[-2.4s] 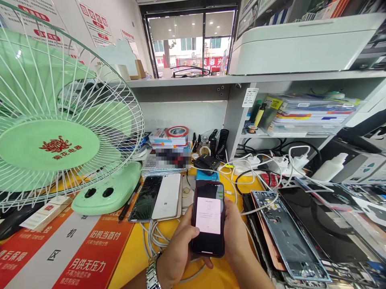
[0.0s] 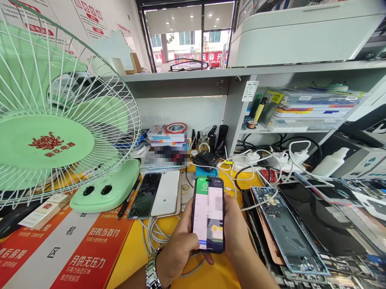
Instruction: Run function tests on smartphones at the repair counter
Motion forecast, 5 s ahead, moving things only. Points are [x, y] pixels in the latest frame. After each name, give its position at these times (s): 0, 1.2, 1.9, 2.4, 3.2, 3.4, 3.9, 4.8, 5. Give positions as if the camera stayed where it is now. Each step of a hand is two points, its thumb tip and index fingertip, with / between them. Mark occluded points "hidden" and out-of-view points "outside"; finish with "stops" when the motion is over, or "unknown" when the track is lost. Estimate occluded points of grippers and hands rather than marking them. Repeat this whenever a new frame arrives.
dark smartphone with lit screen: [209, 214] [189, 206] [110, 241] [49, 268] [49, 253] [48, 254] [49, 252] [50, 248] [50, 248]
left hand: [204, 245]/[202, 196] [179, 208]/[182, 191] unknown
right hand: [220, 193]/[210, 201] [224, 188]/[201, 202] stops

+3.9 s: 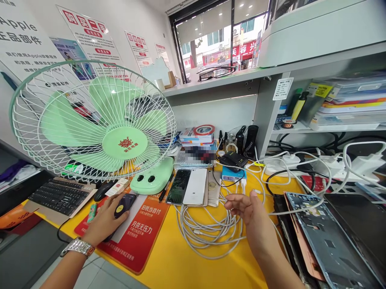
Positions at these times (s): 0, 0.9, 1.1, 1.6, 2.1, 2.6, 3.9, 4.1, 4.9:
dark smartphone with lit screen: [120, 214] [121, 212] [121, 212] [120, 212] [121, 212] [118, 213] [218, 196] [243, 198] [237, 209]
right hand: [251, 189]/[227, 198] [250, 189]/[226, 199] [248, 191]/[226, 200] [246, 192]/[225, 200] [245, 192]/[224, 200] [245, 192]/[224, 200] [248, 198]/[227, 186] unknown

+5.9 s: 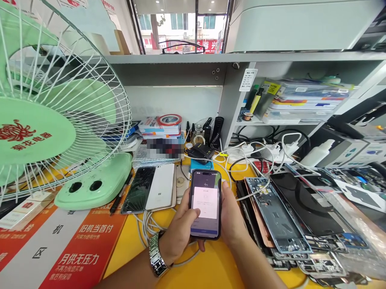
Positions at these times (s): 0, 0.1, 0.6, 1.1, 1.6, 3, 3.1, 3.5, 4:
dark smartphone with lit screen: [205, 204] [205, 204] [206, 204] [206, 204] [207, 203] [207, 206] [209, 210] [217, 228] [214, 217]
left hand: [201, 209]/[200, 187] [202, 207]/[200, 187] [198, 206]/[201, 185] [197, 208]/[200, 185] [199, 223]/[200, 183] [201, 207]/[199, 186] [202, 207]/[202, 188] [219, 230]/[218, 204] [208, 215]/[208, 195]
right hand: [221, 180]/[200, 186] [220, 180]/[200, 187] [221, 181]/[201, 185] [221, 181]/[200, 188] [222, 181]/[199, 190] [223, 181]/[214, 181] [225, 181]/[216, 179] [219, 173]/[226, 198] [241, 166]/[221, 174]

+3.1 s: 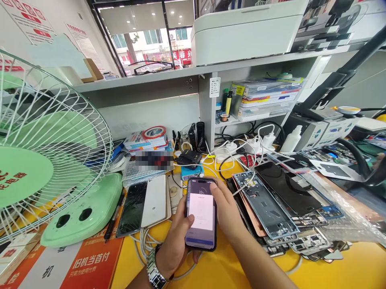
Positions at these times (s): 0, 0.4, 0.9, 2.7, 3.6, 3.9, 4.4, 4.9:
dark smartphone with lit screen: [201, 214] [210, 229] [206, 219] [195, 206] [195, 208] [196, 208] [196, 207] [191, 205]
left hand: [194, 212]/[193, 193] [211, 231]/[210, 206] [200, 218]/[200, 198] [190, 209]/[186, 192] [191, 209]/[185, 191] [192, 221]/[189, 195] [194, 212]/[191, 196] [181, 207]/[187, 192]
right hand: [210, 182]/[203, 182] [204, 176]/[215, 198] [222, 165]/[207, 176] [205, 182]/[192, 194] unknown

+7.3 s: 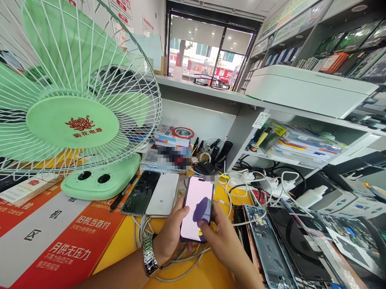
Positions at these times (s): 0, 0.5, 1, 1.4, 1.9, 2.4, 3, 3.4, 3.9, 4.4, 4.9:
dark smartphone with lit screen: [197, 210] [196, 209] [203, 218] [208, 225] [209, 227] [210, 227] [214, 226] [213, 225] [214, 226] [208, 223] [207, 222]
left hand: [190, 205]/[195, 192] [188, 204]/[194, 192] [193, 211]/[200, 199] [199, 218]/[206, 207] [201, 220]/[206, 207] [203, 225]/[209, 211] [211, 243]/[218, 211] [211, 241]/[217, 211] [213, 243]/[218, 211] [204, 223]/[209, 207] [201, 218]/[207, 206]
right hand: [202, 222]/[199, 202] [205, 230]/[196, 204] [216, 210]/[214, 220] [228, 202]/[225, 223] [227, 203]/[222, 222] [226, 201]/[219, 216] [217, 205]/[218, 210] [231, 204]/[221, 205] [218, 205]/[219, 209] [211, 213]/[213, 202] [210, 219]/[211, 201]

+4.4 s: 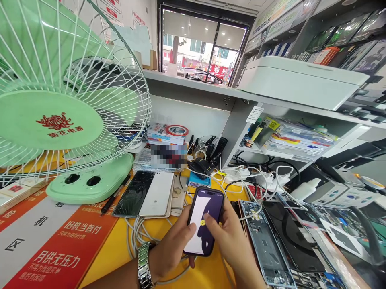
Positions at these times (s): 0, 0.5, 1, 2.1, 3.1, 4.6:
dark smartphone with lit screen: [203, 222] [202, 221] [206, 223] [207, 223] [206, 222] [193, 206]
left hand: [198, 222]/[205, 205] [195, 217]/[202, 204] [200, 226]/[207, 209] [203, 232]/[208, 209] [201, 227]/[207, 206] [182, 201]/[195, 189]
right hand: [206, 211]/[208, 200] [205, 217]/[206, 199] [210, 209]/[209, 204] [207, 211]/[212, 200] [199, 216]/[214, 190] [189, 230]/[205, 189]

